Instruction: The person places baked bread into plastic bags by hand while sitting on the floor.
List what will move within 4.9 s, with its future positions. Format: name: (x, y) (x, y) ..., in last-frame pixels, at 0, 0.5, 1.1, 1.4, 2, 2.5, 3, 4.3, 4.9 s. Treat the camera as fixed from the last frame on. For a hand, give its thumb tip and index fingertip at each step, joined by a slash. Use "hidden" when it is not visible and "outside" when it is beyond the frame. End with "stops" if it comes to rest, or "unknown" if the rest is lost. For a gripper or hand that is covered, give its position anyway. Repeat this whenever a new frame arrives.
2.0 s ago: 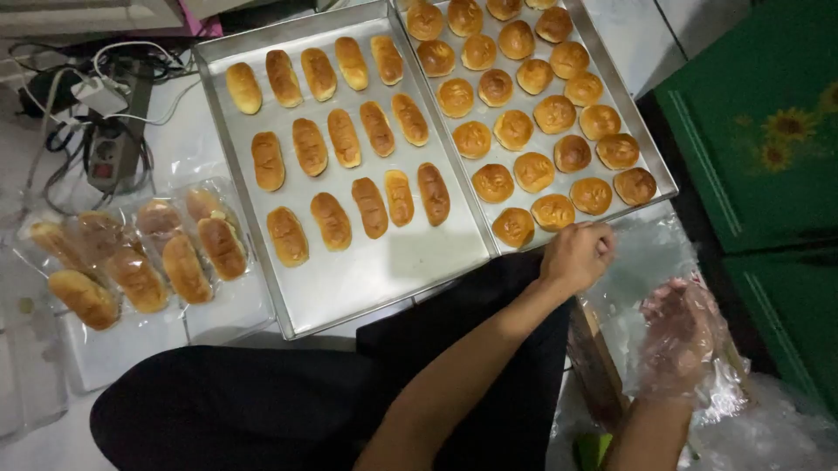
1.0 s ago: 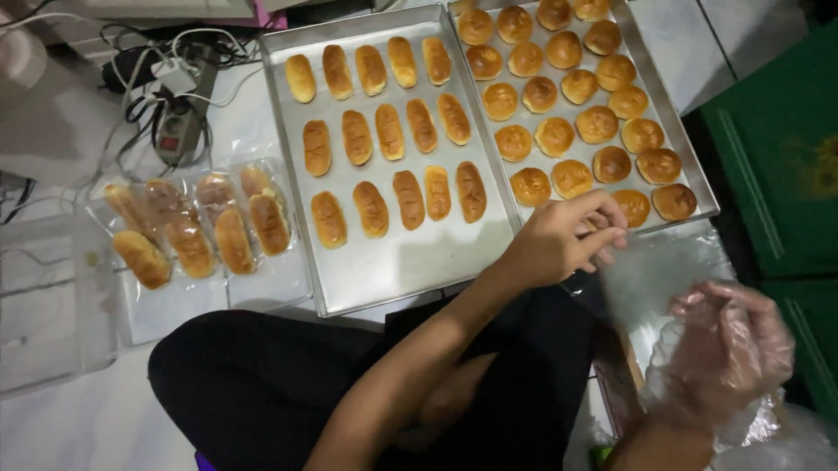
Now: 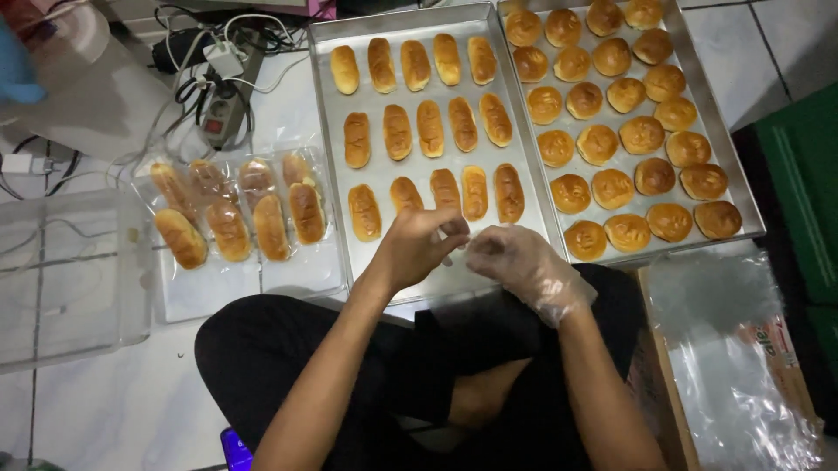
clear plastic bag: (465, 288) (425, 220) (420, 205) (411, 203) (418, 209) (419, 207) (424, 213) (433, 227) (429, 221)
left hand: (467, 242)/(464, 236) (402, 208)/(389, 194) (402, 193)/(403, 201) (393, 192)/(395, 197) (400, 205)/(395, 202) (403, 209)/(401, 205) (404, 210)/(403, 210) (412, 202)/(412, 211) (406, 201)/(409, 207)
right hand: (466, 269)/(473, 256) (456, 219)/(459, 211) (447, 222)/(450, 218) (432, 235)/(431, 230) (436, 244)/(436, 232) (439, 249)/(441, 237) (442, 261)/(445, 257) (445, 239)/(444, 237) (431, 259)/(435, 255)

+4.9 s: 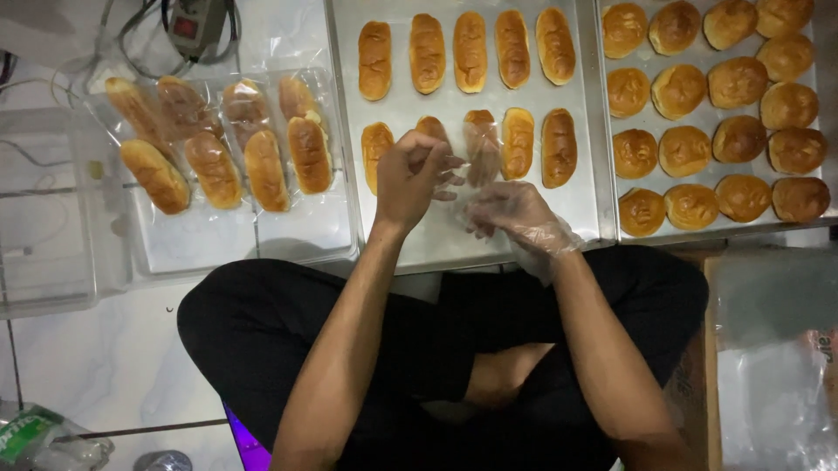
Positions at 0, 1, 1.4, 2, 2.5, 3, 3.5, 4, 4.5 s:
clear plastic bag: (469, 170) (465, 168) (467, 170) (477, 189) (475, 200) stops
left hand: (445, 144)/(447, 151) (442, 143)/(444, 148) (440, 143)/(443, 148) (462, 166)/(457, 168) (457, 160)/(454, 164) (462, 166)/(461, 163) (458, 164)/(459, 160) (464, 170)/(464, 160) (465, 169)/(464, 161)
right hand: (466, 215)/(470, 210) (469, 216)/(467, 206) (473, 214)/(477, 206) (490, 179)/(491, 181) (485, 180)/(488, 181) (496, 177)/(498, 172) (495, 179)/(499, 177) stops

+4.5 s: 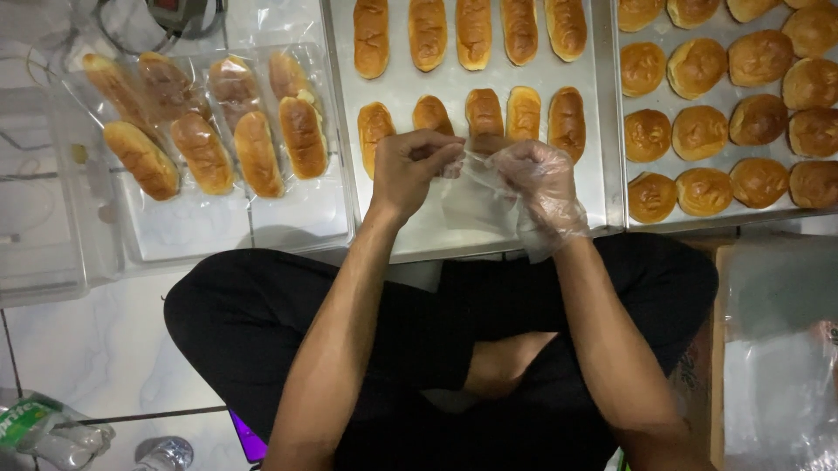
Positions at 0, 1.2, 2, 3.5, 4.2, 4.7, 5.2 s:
clear plastic bag: (478, 187) (479, 185) (481, 185) (483, 182) (485, 178) (496, 177) (497, 186)
left hand: (466, 150)/(465, 142) (464, 152)/(459, 146) (464, 149)/(460, 148) (468, 153)/(464, 132) (470, 157)/(461, 136) (483, 161)/(472, 139) (488, 170)/(483, 148)
right hand: (494, 161)/(498, 163) (490, 165)/(496, 169) (493, 174)/(495, 168) (500, 162)/(503, 164) (511, 158)/(510, 176) (524, 170)/(534, 137) (480, 196)/(500, 157)

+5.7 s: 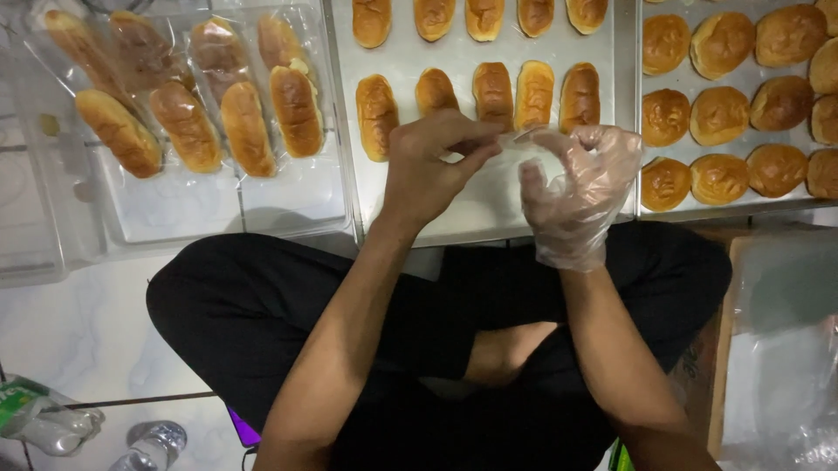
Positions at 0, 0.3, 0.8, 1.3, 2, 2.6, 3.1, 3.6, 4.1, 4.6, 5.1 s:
clear plastic bag: (511, 173) (510, 174) (504, 181) (501, 182) (499, 185) (494, 182) (492, 188) (481, 186) (475, 117) (438, 106) (432, 109)
left hand: (497, 151)/(500, 129) (501, 147)/(505, 131) (505, 149)/(499, 154) (508, 157)/(511, 148) (509, 174)/(514, 144) (500, 174)/(503, 152) (504, 188)/(505, 165) (507, 188)/(499, 153) (410, 96)/(379, 70) (451, 116)/(482, 82) (464, 135)/(487, 85)
right hand: (510, 161)/(533, 136) (503, 173)/(519, 142) (498, 186)/(506, 150) (494, 192)/(509, 148) (512, 197)/(504, 151) (566, 175)/(495, 166) (576, 194)/(501, 170) (610, 168)/(487, 159) (648, 149)/(551, 100) (442, 264)/(445, 156) (434, 266)/(442, 156)

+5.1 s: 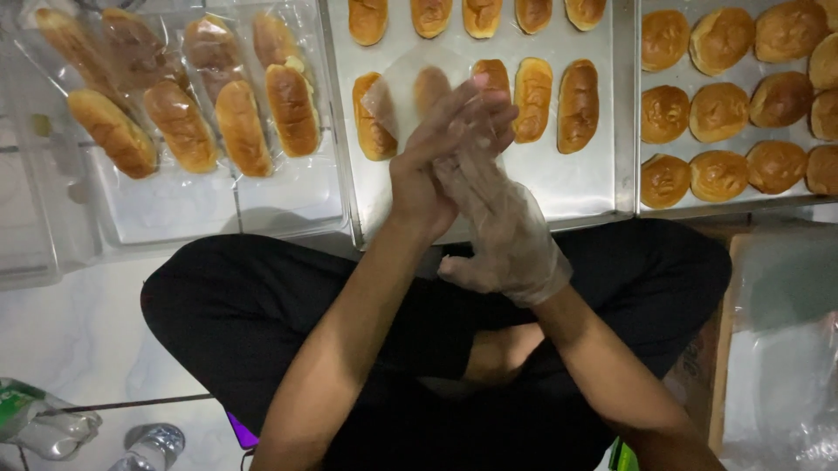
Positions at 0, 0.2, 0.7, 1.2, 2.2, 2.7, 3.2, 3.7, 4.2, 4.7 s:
clear plastic bag: (429, 107) (435, 107) (427, 110) (432, 117) (442, 118) (474, 106) (449, 106) (444, 107) (453, 87) (454, 90)
left hand: (462, 134)/(485, 82) (466, 144)/(487, 81) (472, 151)/(482, 75) (482, 152)/(489, 84) (500, 168)/(506, 97) (431, 99)/(464, 66) (397, 74)/(408, 83) (393, 69)/(394, 97) (391, 79)/(410, 92) (400, 78)/(402, 109)
right hand: (432, 267)/(440, 156) (448, 259)/(445, 155) (479, 235)/(477, 144) (516, 217)/(482, 136) (536, 200)/(491, 148) (561, 189)/(507, 131) (544, 174)/(505, 126) (570, 189)/(489, 114) (577, 175)/(503, 123) (588, 174)/(501, 116)

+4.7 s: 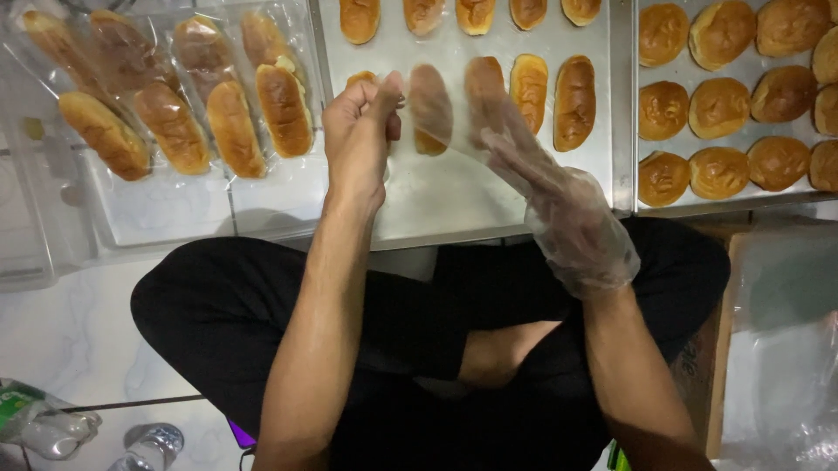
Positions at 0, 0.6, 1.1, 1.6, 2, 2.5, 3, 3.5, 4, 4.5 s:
clear plastic bag: (448, 94) (444, 95) (448, 102) (447, 99) (447, 99) (445, 102) (452, 140) (453, 155) stops
left hand: (394, 82)/(396, 113) (393, 75)/(411, 84) (395, 78)/(405, 97) (397, 81)/(404, 94) (398, 83)/(401, 92) (417, 83)/(393, 62) (504, 208)/(523, 152) (493, 200)/(511, 167) (494, 190)/(511, 162) (493, 183)/(508, 153)
right hand: (583, 179)/(495, 119) (579, 179)/(491, 114) (574, 173)/(482, 113) (583, 185)/(484, 128) (589, 183)/(483, 114) (568, 175)/(503, 121) (517, 219)/(490, 177) (502, 232)/(480, 202) (504, 225)/(477, 196) (519, 207)/(491, 189)

